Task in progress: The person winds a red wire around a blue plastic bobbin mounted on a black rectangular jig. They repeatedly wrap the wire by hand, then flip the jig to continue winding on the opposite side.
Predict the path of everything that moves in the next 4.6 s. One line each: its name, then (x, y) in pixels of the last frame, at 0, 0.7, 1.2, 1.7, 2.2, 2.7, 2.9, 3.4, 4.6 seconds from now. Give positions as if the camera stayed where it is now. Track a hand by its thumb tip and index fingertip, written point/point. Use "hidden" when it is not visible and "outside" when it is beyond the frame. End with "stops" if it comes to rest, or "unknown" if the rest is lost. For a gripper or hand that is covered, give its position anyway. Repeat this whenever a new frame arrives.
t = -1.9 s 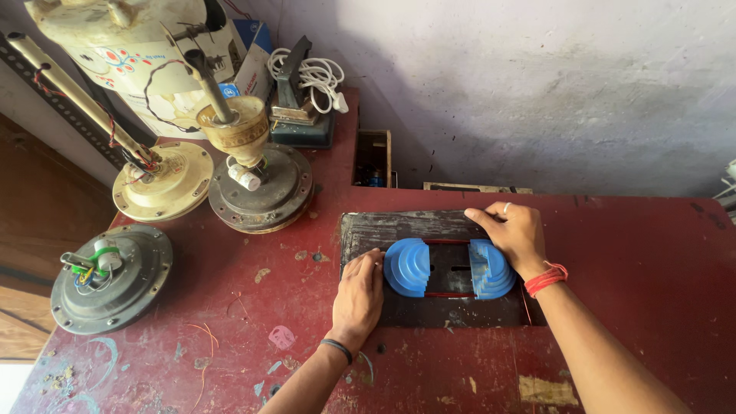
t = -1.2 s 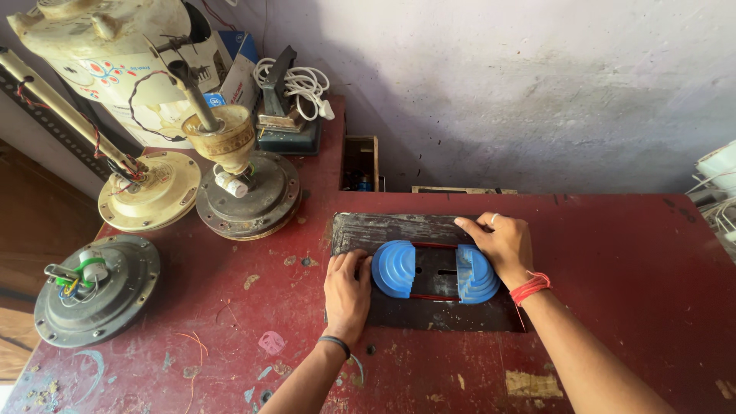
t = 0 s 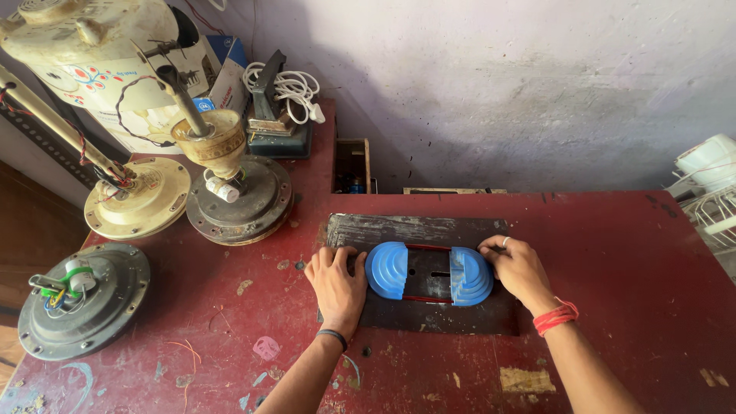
red winding wire: (429, 274) (426, 279) (430, 285) (431, 282) (429, 285) stops
left hand: (363, 255)/(354, 252) (358, 273)/(317, 233) (357, 281)/(339, 254) (364, 302)/(367, 260) (394, 333)/(373, 266) (394, 327)/(373, 267) (393, 326)/(372, 268) (378, 328)/(375, 270) (363, 302)/(367, 274)
right hand: (484, 249)/(480, 251) (490, 259)/(485, 255) (510, 305)/(497, 284) (461, 333)/(467, 316) (387, 352)/(393, 333) (354, 360)/(372, 331) (353, 363)/(370, 336) (353, 350)/(371, 326) (432, 339)/(424, 347)

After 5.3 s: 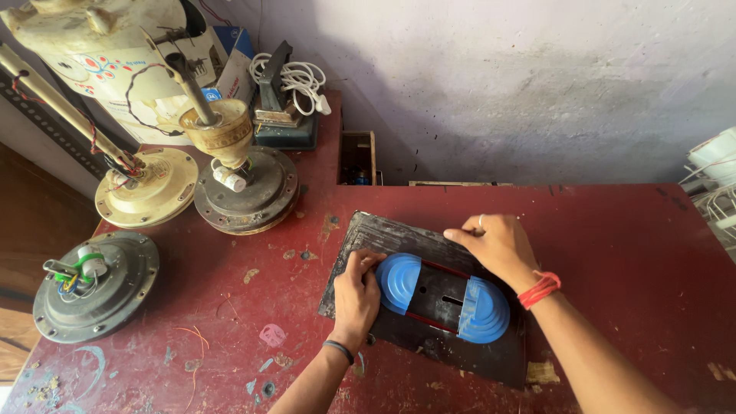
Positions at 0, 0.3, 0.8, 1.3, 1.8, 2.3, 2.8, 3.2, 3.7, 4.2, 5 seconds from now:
black jig board with blue stepped bobbin: (432, 297) (434, 293) (435, 296) (427, 290) (422, 286) (419, 284) stops
red winding wire: (438, 296) (441, 293) (441, 295) (430, 290) (426, 285) (425, 276) (423, 271) stops
left hand: (367, 266)/(371, 252) (371, 262)/(369, 241) (377, 256)/(372, 247) (363, 273)/(363, 257) (422, 250)/(420, 245) (469, 316)/(466, 243) (470, 316)/(463, 260) (467, 318)/(465, 262) (461, 324)/(451, 251) (475, 320)/(446, 252) (478, 325)/(455, 255)
right hand: (449, 233)/(462, 231) (465, 244)/(470, 238) (487, 253)/(489, 247) (487, 256)/(492, 253) (486, 257)/(489, 260) (489, 261)/(492, 266) (487, 272)/(490, 276) (480, 315)/(478, 305) (445, 319)/(452, 321) (453, 280)/(455, 276) (492, 305)/(486, 300)

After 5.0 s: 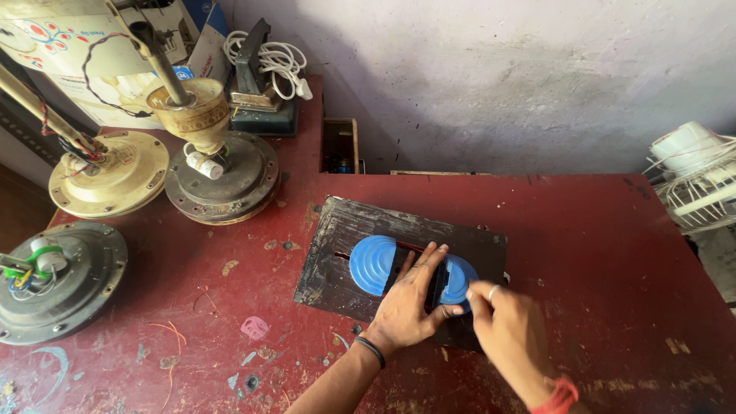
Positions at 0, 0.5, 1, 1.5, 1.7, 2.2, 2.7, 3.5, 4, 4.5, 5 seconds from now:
black jig board with blue stepped bobbin: (403, 271) (400, 275) (403, 278) (415, 276) (421, 274) (397, 283) (384, 292) (425, 280) (452, 269) (448, 268) (461, 266)
red winding wire: (407, 261) (404, 261) (408, 265) (430, 280) (439, 276) (412, 275) (394, 280) (428, 275) (440, 262) (451, 265) (455, 266)
left hand: (463, 314)/(441, 246) (447, 312)/(442, 254) (461, 314)/(437, 247) (455, 315)/(432, 246) (439, 311)/(441, 255) (415, 260)/(401, 262) (413, 264)/(411, 279) (425, 270)/(431, 263) (452, 269)/(456, 274) (459, 265)/(463, 273) (465, 270)/(470, 275)
right hand: (475, 294)/(469, 290) (440, 280)/(443, 279) (452, 257)/(459, 261) (486, 291)/(483, 301) (495, 260)/(495, 254) (451, 300)/(446, 296) (421, 281)/(439, 272) (452, 252)/(462, 260) (469, 271)/(473, 261) (490, 245)/(498, 231) (499, 300)/(505, 280)

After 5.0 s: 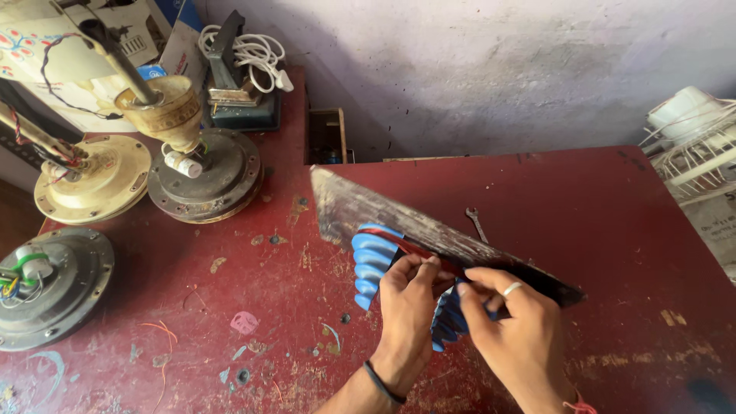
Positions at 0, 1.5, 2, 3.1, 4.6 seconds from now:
black jig board with blue stepped bobbin: (428, 253) (391, 240) (397, 254) (382, 294) (379, 293)
red winding wire: (422, 253) (391, 239) (401, 256) (382, 299) (380, 299)
left hand: (434, 257)/(439, 262) (420, 279)/(428, 265) (381, 209)/(373, 167) (369, 244)/(386, 213) (364, 236)/(386, 218)
right hand: (464, 286)/(470, 265) (417, 250)/(406, 244) (422, 234)/(411, 234) (395, 297)/(391, 303) (396, 297)/(398, 306)

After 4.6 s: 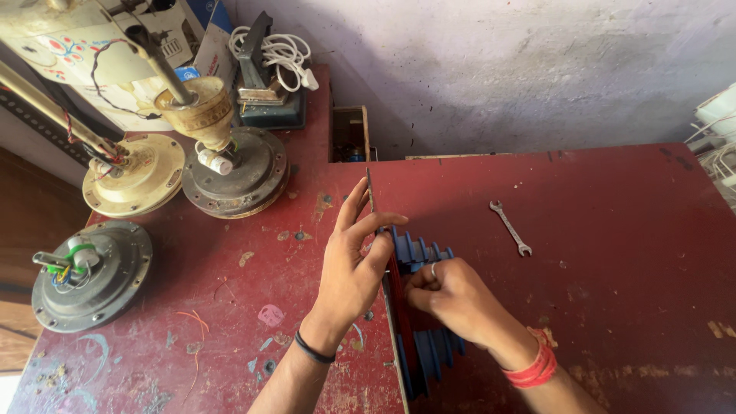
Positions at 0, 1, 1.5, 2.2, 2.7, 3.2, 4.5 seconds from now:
left hand: (382, 236)/(404, 218) (388, 231)/(404, 215) (391, 232)/(407, 218) (386, 229)/(402, 215) (390, 230)/(402, 215) (380, 246)/(423, 231) (411, 258)/(407, 259)
right hand: (415, 298)/(417, 306) (421, 292)/(424, 272) (420, 290)/(429, 266) (413, 290)/(424, 250) (414, 281)/(419, 249) stops

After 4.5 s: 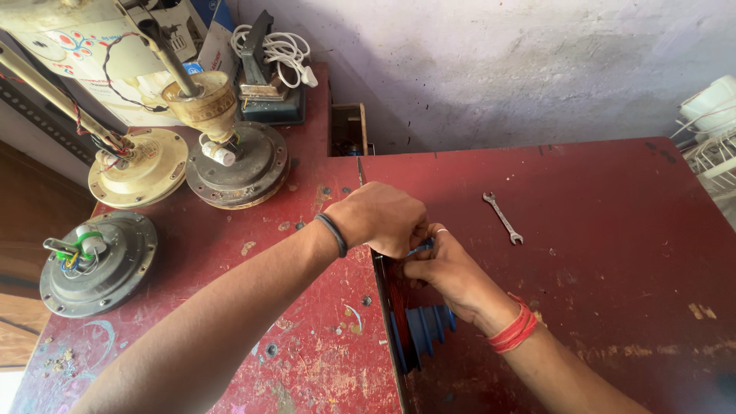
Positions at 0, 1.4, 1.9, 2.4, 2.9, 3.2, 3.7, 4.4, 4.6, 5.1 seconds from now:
left hand: (405, 243)/(401, 243) (405, 254)/(412, 232) (404, 254)/(411, 232) (399, 256)/(412, 235) (402, 258)/(412, 234) (402, 256)/(412, 231) (395, 254)/(407, 236) (411, 261)/(407, 230) (407, 256)/(409, 229) (396, 258)/(409, 241)

